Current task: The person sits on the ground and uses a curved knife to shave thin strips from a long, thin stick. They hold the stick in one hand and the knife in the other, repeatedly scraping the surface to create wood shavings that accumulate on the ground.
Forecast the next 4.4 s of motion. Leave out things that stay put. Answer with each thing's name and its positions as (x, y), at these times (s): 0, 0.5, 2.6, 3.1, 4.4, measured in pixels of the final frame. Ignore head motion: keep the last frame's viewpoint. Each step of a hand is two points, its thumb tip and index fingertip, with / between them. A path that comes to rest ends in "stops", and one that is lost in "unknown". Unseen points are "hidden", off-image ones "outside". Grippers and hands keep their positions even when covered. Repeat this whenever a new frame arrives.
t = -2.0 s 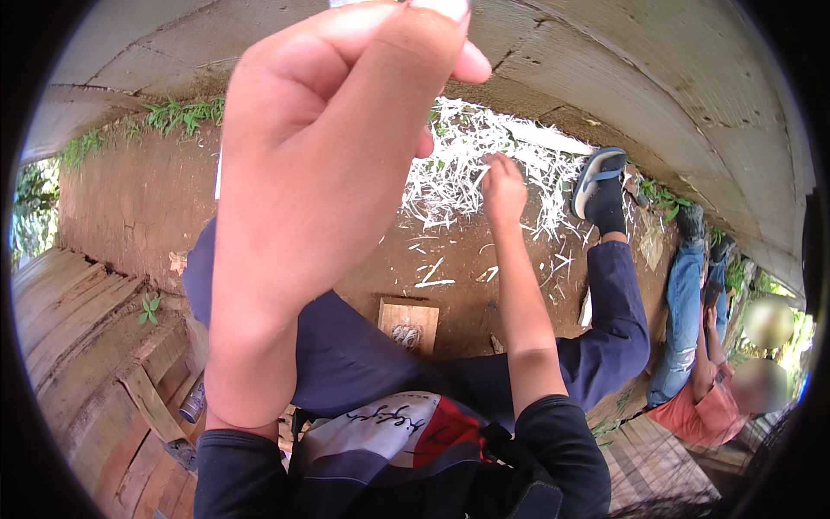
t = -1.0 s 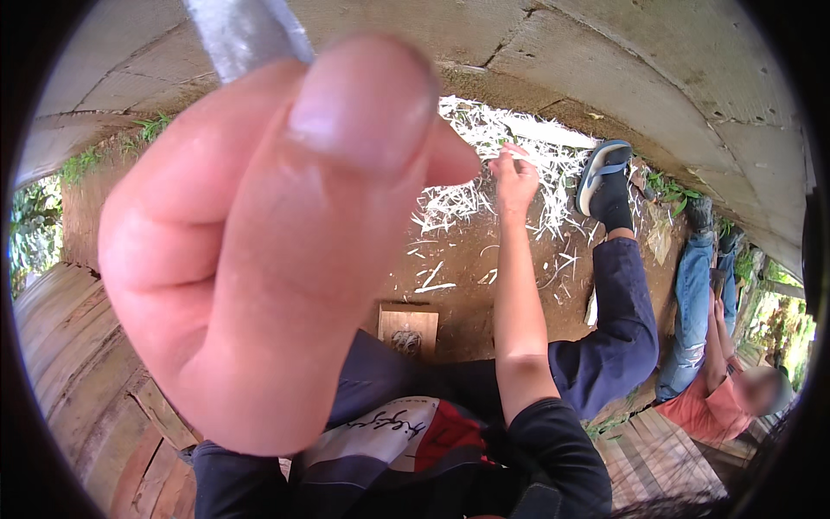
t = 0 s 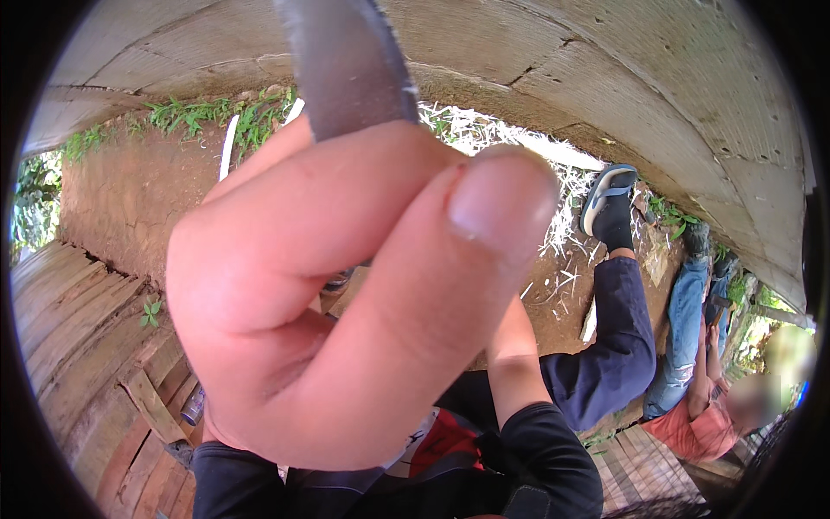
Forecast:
curved knife with wooden handle: (357, 91) (374, 95) (527, 157) (563, 205) (595, 208)
thin pale wooden sticks: (523, 190) (520, 195) (555, 203) (571, 226) (586, 247)
left hand: (418, 150)/(461, 211) (478, 164)/(462, 224) (553, 250)/(545, 224) (577, 281)/(577, 252) (614, 297)/(622, 263)
right hand: (484, 171)/(488, 170) (512, 180)/(506, 177) (503, 258)/(497, 235) (524, 273)/(520, 243) (538, 267)/(534, 232)

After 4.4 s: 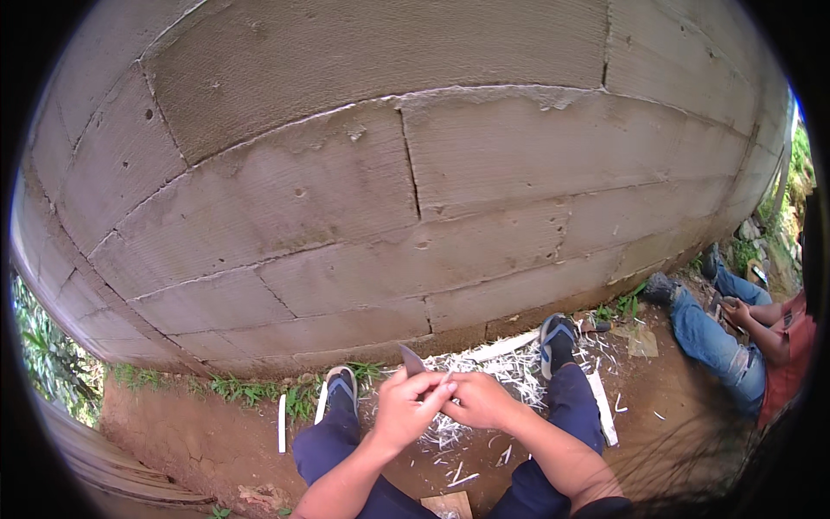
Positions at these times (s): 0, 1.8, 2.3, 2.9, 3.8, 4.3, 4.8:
curved knife with wooden handle: (412, 363) hidden (315, 320) (279, 339) (322, 327) (348, 316) (338, 318)
thin pale wooden sticks: (445, 380) (470, 384) (478, 384) (485, 383) hidden hidden hidden
left hand: (452, 387)/(449, 374) (342, 321)/(361, 327) (331, 321)/(334, 346) (298, 337)/(314, 347) (343, 334)/(351, 351) (370, 325)/(376, 349) (357, 327)/(367, 347)
right hand: (439, 402)/(435, 390) (453, 390)/(453, 387) (461, 414)/(463, 412) (464, 382)/(464, 382) (473, 394)/(461, 391) (466, 386)/(467, 383) (461, 381)/(464, 378)

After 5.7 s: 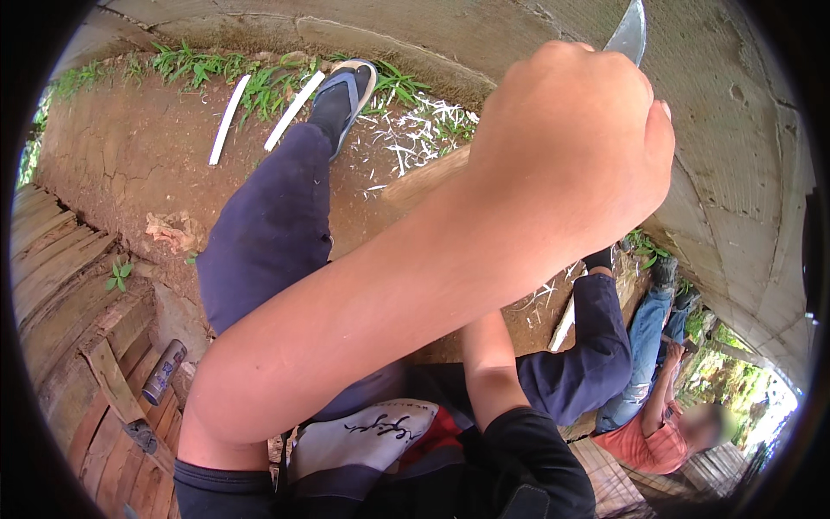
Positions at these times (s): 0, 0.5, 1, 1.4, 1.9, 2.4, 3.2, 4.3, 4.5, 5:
curved knife with wooden handle: (626, 42) (626, 58) (572, 10) outside (585, 43) (543, 31) outside (584, 5) (568, 4) (596, 36)
thin pale wooden sticks: hidden hidden (508, 223) (661, 218) (662, 260) (683, 427) (582, 196) (514, 200) (541, 188) (540, 207)
clump of white wood shavings: hidden hidden (484, 168) (637, 147) (650, 204) (602, 447) hidden hidden hidden hidden
left hand: (636, 122)/(601, 140) (644, 119)/(612, 142) (615, 41)/(589, 74) (580, 24)/(557, 57) (619, 92)/(586, 116) (595, 93)/(561, 122) (592, 40)/(560, 78) (605, 76)/(572, 108) (606, 75)/(570, 105) (621, 107)/(586, 131)
right hand: (494, 180)/(491, 178) (485, 178)/(481, 176) (503, 203)/(498, 192) (662, 197)/(659, 188) (669, 246)/(663, 239) (672, 442)/(677, 424) (563, 196)/(563, 184) (498, 199)/(495, 196) (531, 185)/(530, 182) (538, 200)/(535, 198)

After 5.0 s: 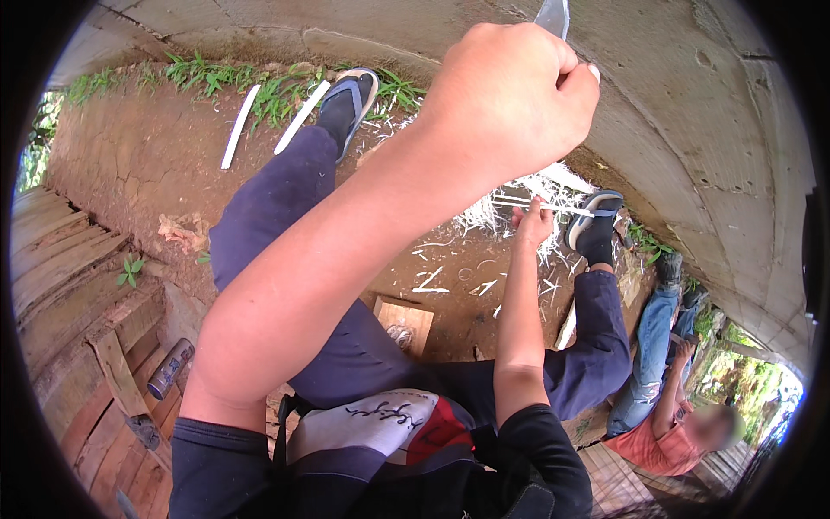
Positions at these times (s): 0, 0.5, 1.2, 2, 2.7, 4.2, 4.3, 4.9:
curved knife with wooden handle: (552, 21) (560, 23) (503, 3) (537, 28) (583, 77) (583, 91) (584, 88) (553, 54)
thin pale wooden sticks: (539, 205) (492, 207) (418, 220) (518, 218) (511, 222) (509, 236) (505, 237) (523, 198)
left hand: (582, 78)/(556, 105) (582, 86)/(557, 118) (543, 55)/(513, 92) (572, 85)/(532, 116) (601, 130)/(558, 149) (604, 146)/(560, 149) (607, 146)/(564, 150) (581, 111)/(550, 124)
right hand: (537, 197)/(534, 197) (467, 197)/(468, 197) (404, 224)/(404, 220) (518, 209)/(519, 208) (504, 209)/(503, 206) (505, 223)/(502, 222) (500, 223)/(496, 219) (527, 192)/(519, 183)

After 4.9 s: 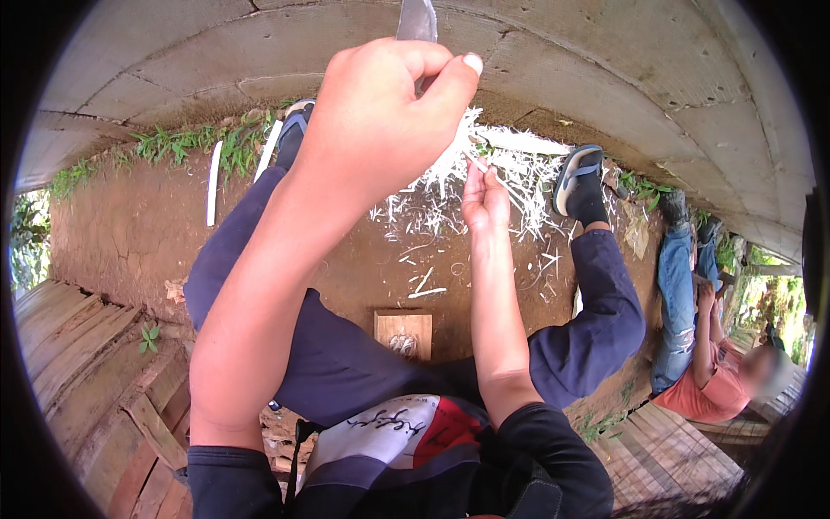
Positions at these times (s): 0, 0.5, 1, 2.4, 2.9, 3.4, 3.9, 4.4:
curved knife with wooden handle: (418, 29) (413, 34) (430, 51) (473, 102) hidden hidden hidden hidden
thin pale wooden sticks: (493, 178) (501, 179) (505, 175) (484, 208) (430, 266) (453, 217) (456, 230) (454, 238)
left hand: (467, 72)/(447, 99) (466, 73)/(434, 106) (477, 89)/(455, 111) (513, 153)/(485, 161) (527, 124)/(485, 144) (453, 89)/(425, 122) (428, 68)/(408, 116) (463, 102)/(438, 96)
right hand: (495, 171)/(485, 164) (491, 168)/(491, 166) (506, 169)/(506, 163) (459, 210)/(456, 205) (423, 266)/(422, 266) (443, 195)/(441, 193) (456, 218)/(444, 208) (458, 224)/(445, 211)

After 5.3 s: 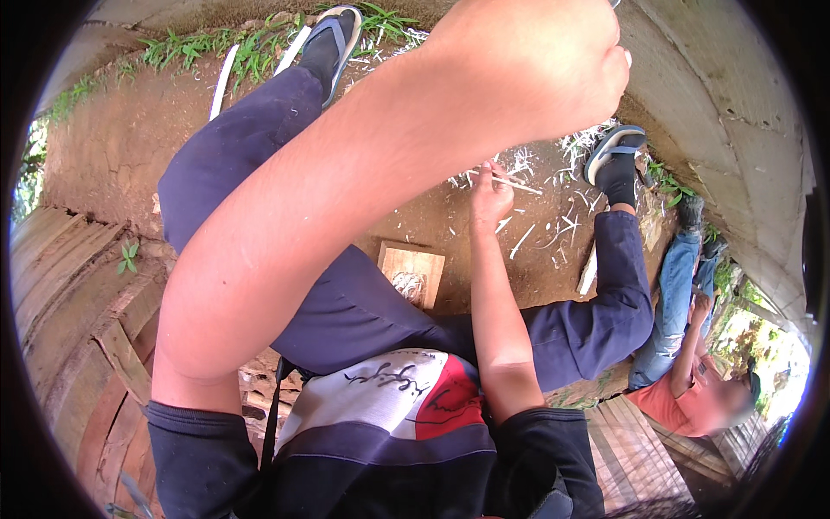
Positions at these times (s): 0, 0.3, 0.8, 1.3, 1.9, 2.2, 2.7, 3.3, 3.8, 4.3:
thin pale wooden sticks: (511, 183) (520, 186) (518, 193) (528, 196) (532, 191) (533, 189) (535, 186) (594, 141) hidden hidden
left hand: (625, 56)/(579, 64) (610, 60)/(574, 57) (571, 68)/(550, 53) (538, 78)/(541, 61) (531, 77)/(540, 60) (518, 72)/(530, 54) (583, 37)/(567, 25) (585, 49)/(578, 33) (547, 23)/(503, 35) (535, 16)/(507, 15)
right hand: (487, 164)/(487, 160) (491, 163)/(491, 159) (486, 162)/(486, 156) (479, 162)/(478, 157) (482, 158)/(483, 158) (491, 159)/(493, 159) (518, 146)/(509, 140) (563, 105)/(558, 103) (440, 109)/(435, 112) (442, 123)/(438, 125)

